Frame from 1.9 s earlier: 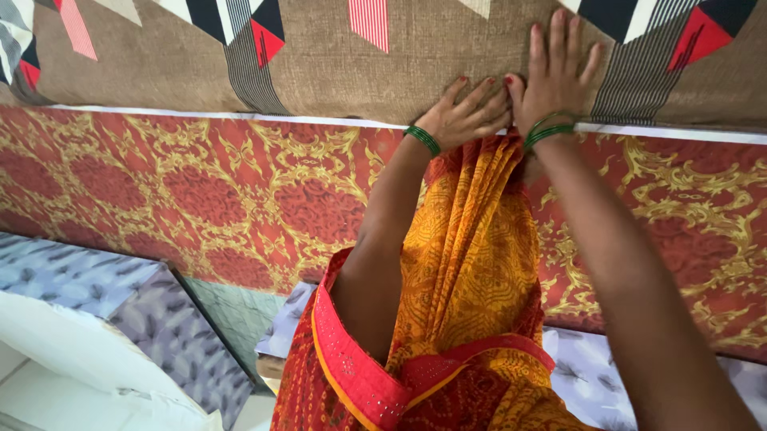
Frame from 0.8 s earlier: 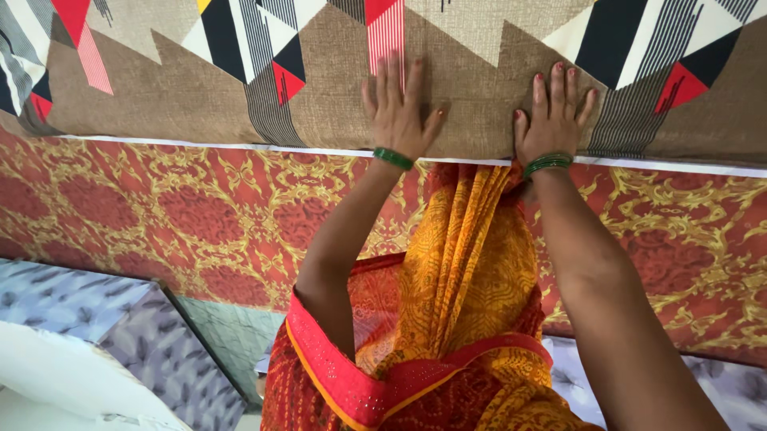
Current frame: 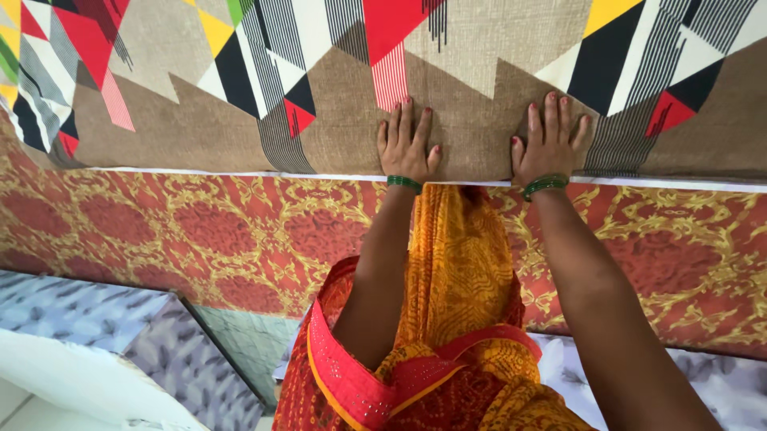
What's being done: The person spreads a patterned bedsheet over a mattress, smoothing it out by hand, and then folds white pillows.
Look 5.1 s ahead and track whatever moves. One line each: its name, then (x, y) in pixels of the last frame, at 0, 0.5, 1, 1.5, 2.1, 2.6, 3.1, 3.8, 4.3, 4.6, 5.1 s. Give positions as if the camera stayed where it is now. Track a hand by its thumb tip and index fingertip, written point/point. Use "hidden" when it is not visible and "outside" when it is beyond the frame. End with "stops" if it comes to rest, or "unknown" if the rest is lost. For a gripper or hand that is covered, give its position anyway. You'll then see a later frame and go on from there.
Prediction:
geometric patterned bedsheet: (395, 84) (382, 71) (366, 75) (354, 82) (321, 88) (314, 85) (311, 86) (306, 87) (310, 85) (302, 87) (275, 98)
left hand: (438, 144)/(426, 109) (439, 146)/(428, 109) (438, 145)/(425, 107) (435, 143)/(424, 109) (376, 135)/(371, 94) (377, 132)/(373, 96) (374, 134)/(373, 96) (375, 130)/(371, 93) (371, 130)/(370, 97) (370, 128)/(369, 95) (364, 133)/(359, 95)
right hand: (516, 139)/(535, 106) (514, 141)/(531, 106) (442, 111)/(449, 64) (445, 129)/(459, 92) (453, 124)/(467, 95) (452, 129)/(463, 102) (442, 126)/(464, 85) (418, 39)/outside (384, 124)/(395, 90) (384, 119)/(396, 85) (384, 116)/(395, 81)

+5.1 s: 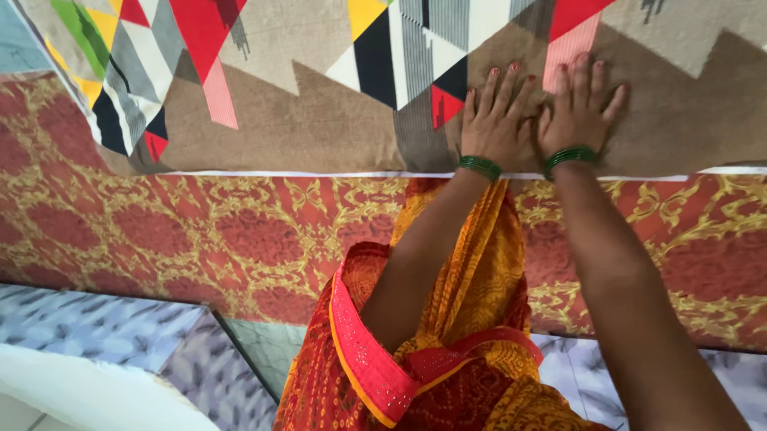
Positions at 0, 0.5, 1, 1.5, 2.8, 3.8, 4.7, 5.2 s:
geometric patterned bedsheet: (413, 84) (391, 99) (402, 97) (410, 85) (471, 52) (450, 143) (357, 156) (350, 84)
left hand: (532, 120)/(532, 75) (452, 167)/(454, 106) (450, 167)/(456, 110) (447, 164)/(455, 108) (420, 207)/(421, 167) (409, 289)/(400, 258) (334, 269)/(327, 232) (290, 184)/(296, 164)
right hand: (545, 101)/(565, 59) (538, 105)/(568, 59) (512, 164)/(527, 103) (483, 168)/(476, 113) (491, 172)/(477, 135) (424, 268)/(419, 229) (348, 253)/(354, 217) (361, 197)/(369, 167)

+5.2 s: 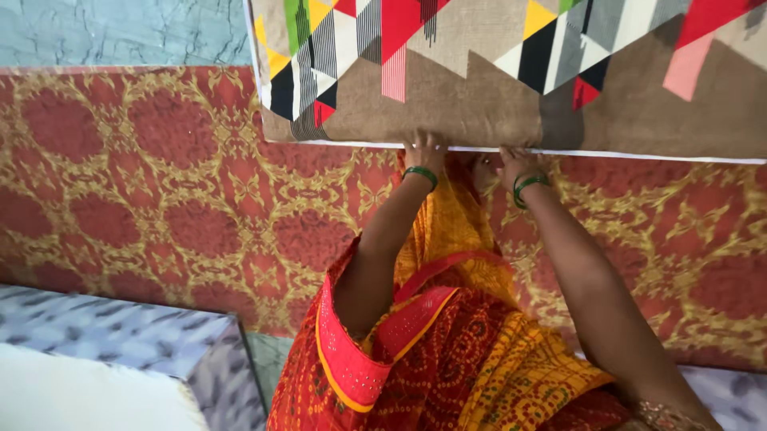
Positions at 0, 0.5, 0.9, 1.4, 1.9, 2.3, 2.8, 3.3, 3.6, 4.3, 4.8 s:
geometric patterned bedsheet: (515, 72) (476, 94) (480, 94) (498, 95) (495, 93) (482, 98) (464, 97) (452, 94) (437, 94) (422, 81) (415, 70)
left hand: (440, 152)/(445, 137) (426, 148)/(432, 137) (451, 166)/(455, 151) (520, 171)/(529, 147) (521, 173)/(531, 143) (498, 176)/(515, 149) (422, 163)/(430, 140) (417, 170)/(426, 142) (387, 156)/(392, 145) (358, 143)/(362, 128) (359, 149)/(361, 125)
right hand: (499, 167)/(504, 145) (500, 171)/(491, 140) (536, 176)/(544, 151) (542, 165)/(543, 150) (547, 161)/(541, 155) (522, 175)/(537, 148) (471, 165)/(470, 143) (457, 162)/(471, 149) (409, 164)/(414, 142) (401, 165)/(405, 135) (394, 87)/(401, 55)

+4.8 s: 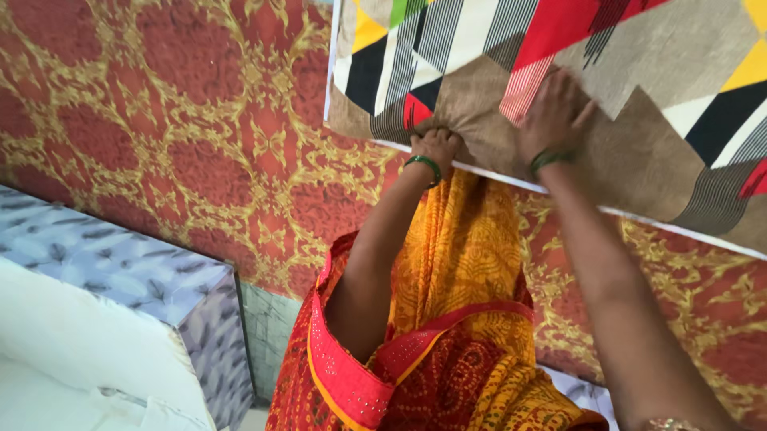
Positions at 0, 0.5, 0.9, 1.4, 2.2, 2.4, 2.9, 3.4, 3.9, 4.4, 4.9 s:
geometric patterned bedsheet: (557, 96) (589, 76) (586, 66) (571, 64) (571, 67) (567, 74) (541, 73) (500, 68) (473, 75) (463, 92) (450, 98)
left hand: (446, 172)/(455, 140) (448, 168)/(456, 142) (440, 166)/(456, 146) (445, 146)/(456, 112) (415, 124)/(443, 91) (424, 120)/(445, 89) (418, 116)/(444, 88) (408, 122)/(444, 89) (403, 127)/(442, 90) (388, 151)/(408, 111) (364, 128)/(379, 107)
right hand: (521, 111)/(546, 70) (477, 157)/(486, 114) (488, 145)/(486, 113) (474, 156)/(487, 114) (498, 164)/(489, 114) (496, 165)/(489, 115) (490, 162)/(489, 116) (482, 158)/(491, 115) (480, 163)/(491, 116) (445, 161)/(459, 145) (432, 149)/(433, 120)

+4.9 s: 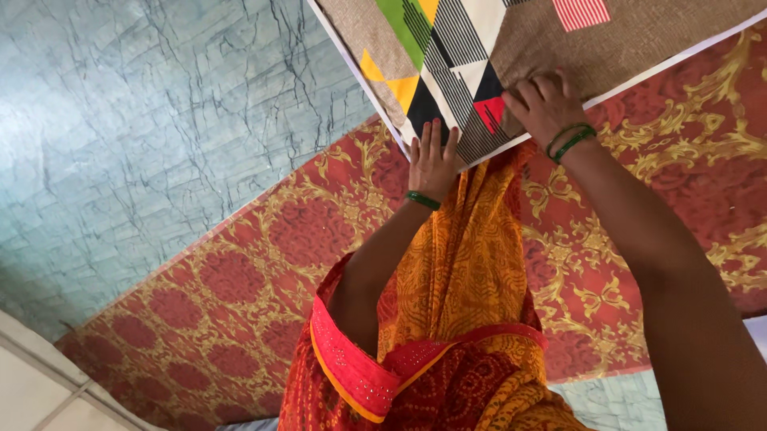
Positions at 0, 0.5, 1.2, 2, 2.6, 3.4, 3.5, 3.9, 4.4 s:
geometric patterned bedsheet: (509, 60) (505, 62) (498, 56) (485, 48) (488, 24) (488, 1) outside outside outside
left hand: (456, 153)/(455, 124) (460, 156)/(455, 128) (454, 176)/(452, 142) (434, 126)/(427, 89) (430, 85)/outside (439, 92)/outside (441, 91)/outside (442, 93)/outside (443, 97)/outside
right hand: (533, 116)/(510, 92) (522, 106)/(521, 96) (498, 89)/(533, 49) (442, 104)/(458, 63) (443, 103)/(458, 66) (445, 99)/(459, 65) (446, 100)/(459, 67) stops

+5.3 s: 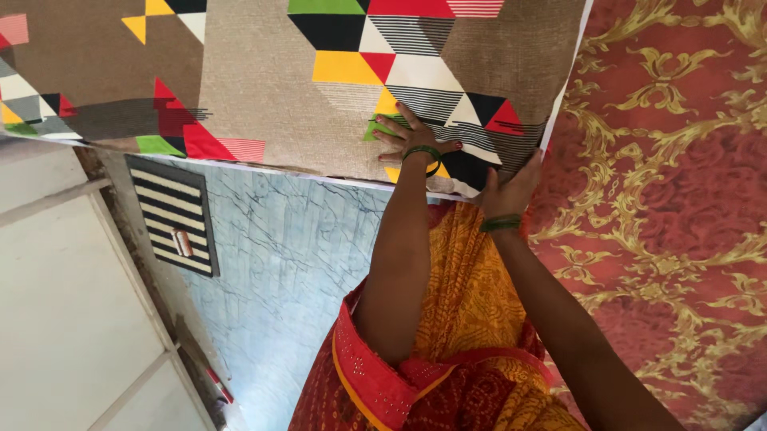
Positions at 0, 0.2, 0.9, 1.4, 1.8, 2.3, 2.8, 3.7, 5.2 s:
geometric patterned bedsheet: (324, 84) (319, 80) (278, 45) (281, 43) (279, 47) (279, 59) (288, 89) (308, 145) (309, 132)
left hand: (463, 148)/(393, 104) (463, 147)/(394, 103) (461, 149)/(394, 106) (463, 149)/(394, 105) (463, 149)/(395, 106) (463, 150)/(395, 107) (462, 149)/(393, 105) (439, 210)/(444, 192) (345, 184)/(348, 173)
right hand: (488, 169)/(540, 148) (489, 160)/(529, 140) (496, 84)/(562, 56) (478, 156)/(523, 134) (526, 172)/(537, 163) (511, 174)/(544, 173) (478, 171)/(510, 147) (485, 222)/(483, 210) (466, 199)/(467, 184)

